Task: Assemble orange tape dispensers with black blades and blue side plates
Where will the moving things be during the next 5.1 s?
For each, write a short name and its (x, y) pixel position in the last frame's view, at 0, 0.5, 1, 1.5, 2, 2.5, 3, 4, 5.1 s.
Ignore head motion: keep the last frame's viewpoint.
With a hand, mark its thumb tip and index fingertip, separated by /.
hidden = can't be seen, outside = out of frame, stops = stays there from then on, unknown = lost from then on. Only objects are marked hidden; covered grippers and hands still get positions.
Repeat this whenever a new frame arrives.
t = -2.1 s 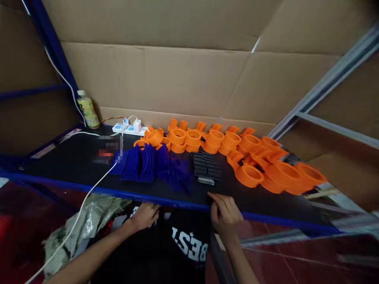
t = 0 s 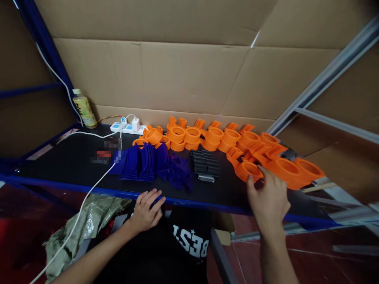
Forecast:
orange tape dispenser body: (247, 170) (248, 169) (247, 169) (247, 169) (247, 169) (247, 168) (247, 169) (185, 218) (165, 219)
left hand: (158, 206)/(165, 197) (159, 207)/(166, 197) (160, 206)/(166, 197) (159, 206)/(166, 197) (159, 206)/(165, 196) (159, 206)/(166, 196) (159, 206)/(166, 196) (178, 204)/(182, 179) (171, 184)/(172, 185)
right hand: (253, 175)/(259, 165) (249, 176)/(250, 169) (248, 175)/(251, 169) (247, 176)/(251, 168) (245, 176)/(251, 168) (244, 176)/(251, 167) (244, 176)/(253, 166) (195, 258)/(185, 245) (207, 179)/(206, 179)

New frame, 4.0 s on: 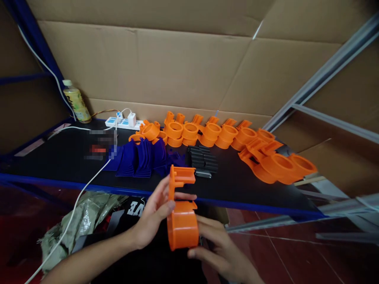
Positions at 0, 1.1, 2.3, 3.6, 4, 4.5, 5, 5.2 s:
orange tape dispenser body: (182, 215) (161, 215) (167, 224) (179, 226) (173, 220) (165, 219) (161, 214) (160, 217)
serrated metal blade: hidden (200, 172) (178, 179) (179, 179) (172, 176) (168, 174) (164, 171) (165, 172)
black plastic blade holder: hidden hidden hidden (181, 185) (173, 181) (169, 180) (165, 176) (166, 177)
left hand: (175, 201)/(179, 175) (168, 180)/(169, 181) (174, 185)/(176, 184) (180, 188)/(179, 184) (175, 184)/(173, 181) (172, 181)/(169, 179) (170, 178)/(165, 176) (170, 180)/(165, 176)
right hand: (192, 253)/(182, 240) (204, 174)/(203, 175) (218, 168)/(215, 162) (192, 187)/(188, 182) (185, 195)/(180, 186) (183, 201)/(173, 194) (181, 200)/(168, 192) (181, 203)/(167, 196)

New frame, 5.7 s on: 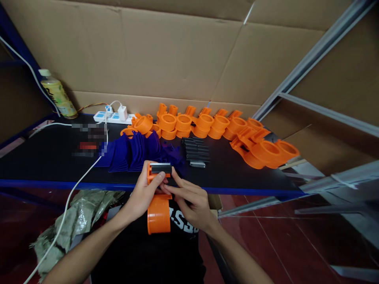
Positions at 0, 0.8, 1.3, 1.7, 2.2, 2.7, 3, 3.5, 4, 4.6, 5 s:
orange tape dispenser body: (159, 207) (163, 204) (163, 205) (160, 207) (151, 208) (151, 206) (154, 207) (156, 209) (155, 213) (157, 215) (177, 215)
serrated metal blade: (160, 164) (163, 166) (165, 167) (162, 162) (158, 161) (155, 160) (152, 159) (156, 162) (156, 163) (158, 165) (163, 163)
black plastic blade holder: (161, 169) (164, 171) (164, 172) (162, 169) (158, 167) (158, 165) (154, 164) (158, 167) (157, 169) (158, 171) (165, 170)
small blue side plate: hidden hidden hidden hidden hidden hidden (174, 157) (172, 165) (168, 170) (170, 175) (179, 172)
left hand: (165, 172)/(161, 168) (168, 174)/(162, 167) (168, 175)/(163, 168) (164, 166)/(162, 167) (153, 160)/(169, 173) (156, 163)/(165, 168) (155, 163)/(163, 165) (159, 166)/(158, 167) (159, 170)/(158, 168) (163, 178)/(162, 174) (157, 178)/(169, 164)
right hand: (178, 192)/(164, 186) (173, 169)/(171, 168) (171, 171)/(175, 177) (175, 164)/(171, 164) (179, 153)/(175, 149) (174, 157)/(173, 150) (176, 156)/(168, 148) (169, 173)/(168, 158) (166, 177)/(165, 162) (169, 182)/(170, 164) (178, 177)/(174, 157)

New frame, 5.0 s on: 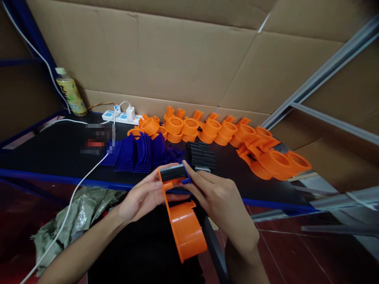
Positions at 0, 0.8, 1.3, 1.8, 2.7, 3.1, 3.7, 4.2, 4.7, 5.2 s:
orange tape dispenser body: (184, 221) (166, 203) (155, 206) (164, 211) (175, 195) (176, 198) (170, 195) (168, 193) (175, 196) (197, 193)
serrated metal blade: (171, 166) (158, 160) (149, 156) hidden hidden (149, 169) (149, 174) (150, 181) (155, 175) hidden
black plastic blade holder: (173, 174) (164, 165) hidden hidden hidden hidden hidden hidden hidden hidden
small blue side plate: (187, 177) (172, 168) (164, 173) (156, 178) (152, 172) (156, 176) (156, 187) (157, 198) (163, 187) (171, 168)
curved blue cover plate: hidden (158, 145) (158, 145) (159, 145) (174, 173) (177, 176) (181, 183) (184, 193) (187, 187) (192, 171)
left hand: (164, 181)/(177, 168) (165, 177)/(164, 157) (134, 166)/(167, 160) (165, 178)/(171, 169) (158, 169)/(158, 158) (164, 174)/(159, 161) (170, 188)/(162, 162) (171, 206)/(163, 165) (177, 192)/(168, 162) (168, 175)/(166, 161)
right hand: (184, 182)/(182, 161) (169, 202)/(171, 201) (183, 153)/(182, 174) (163, 141)/(164, 136) (187, 179)/(180, 173) (188, 182)/(182, 177) (175, 194)/(175, 169) (178, 203)/(180, 175) (180, 193)/(178, 167) (196, 201)/(209, 172)

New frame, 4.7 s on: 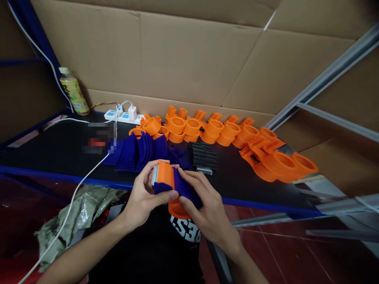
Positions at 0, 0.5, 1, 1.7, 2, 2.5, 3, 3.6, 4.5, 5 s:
orange tape dispenser body: (175, 197) (197, 194) (242, 162) (241, 161) (241, 161) (240, 160) (240, 161) stops
small blue side plate: (163, 188) (171, 168) (235, 147) (233, 147) (232, 147) stops
curved blue cover plate: (187, 189) (192, 172) (247, 151) (246, 153) stops
orange tape dispenser body: (152, 125) (152, 125) (152, 125) (152, 125) (152, 125) (152, 125) (152, 125) (148, 125) (156, 125) (155, 110)
left hand: (177, 193)/(168, 162) (168, 176)/(167, 161) (187, 200)/(193, 189) (192, 209)/(200, 202) (192, 209)/(199, 203) (192, 209)/(198, 204) (193, 212)/(199, 207) (194, 217)/(200, 215) (193, 217)/(201, 214) (189, 204)/(197, 207)
right hand: (180, 194)/(179, 168) (196, 202)/(209, 173) (236, 163)/(255, 155) (236, 163)/(249, 157) (235, 163)/(248, 157) (235, 163)/(251, 156) (214, 149)/(219, 133) (151, 129)/(148, 122) (160, 129)/(162, 124) (159, 118)/(159, 113)

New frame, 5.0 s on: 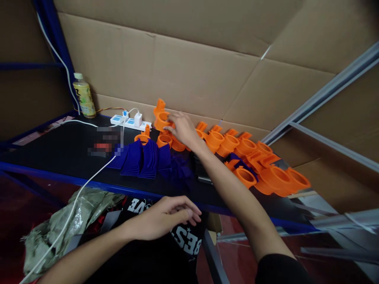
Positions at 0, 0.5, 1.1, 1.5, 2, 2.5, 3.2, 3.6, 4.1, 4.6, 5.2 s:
orange tape dispenser body: (162, 118) (155, 195) (162, 215) (169, 217) (170, 223) (171, 217) (177, 216) (180, 220) (173, 217) (165, 217) (162, 215)
serrated metal blade: hidden hidden (202, 179) (204, 178) (182, 184) (178, 176) (177, 174) (180, 175) (174, 174) (171, 171) (166, 167)
black plastic blade holder: hidden hidden hidden hidden hidden (202, 172) (203, 167) (182, 181) (174, 179) (173, 177) (168, 172)
left hand: (195, 212)/(202, 215) (146, 163)/(160, 155) (174, 173)/(179, 177) (182, 183)/(181, 179) (187, 192)/(185, 186) (177, 178)/(181, 179) (178, 178)/(179, 177) (183, 184)/(180, 180) (178, 182)/(176, 177) (172, 174)/(173, 177) (166, 168)/(178, 179)
right hand: (165, 126)/(166, 122) (173, 230)/(170, 217) (210, 182)/(206, 181) (209, 179)/(210, 180) (187, 186)/(185, 186) (205, 170)/(203, 165) (209, 170)/(207, 166) (193, 188)/(190, 183) (189, 191)/(179, 179) (186, 197)/(178, 187) (187, 162)/(178, 150)

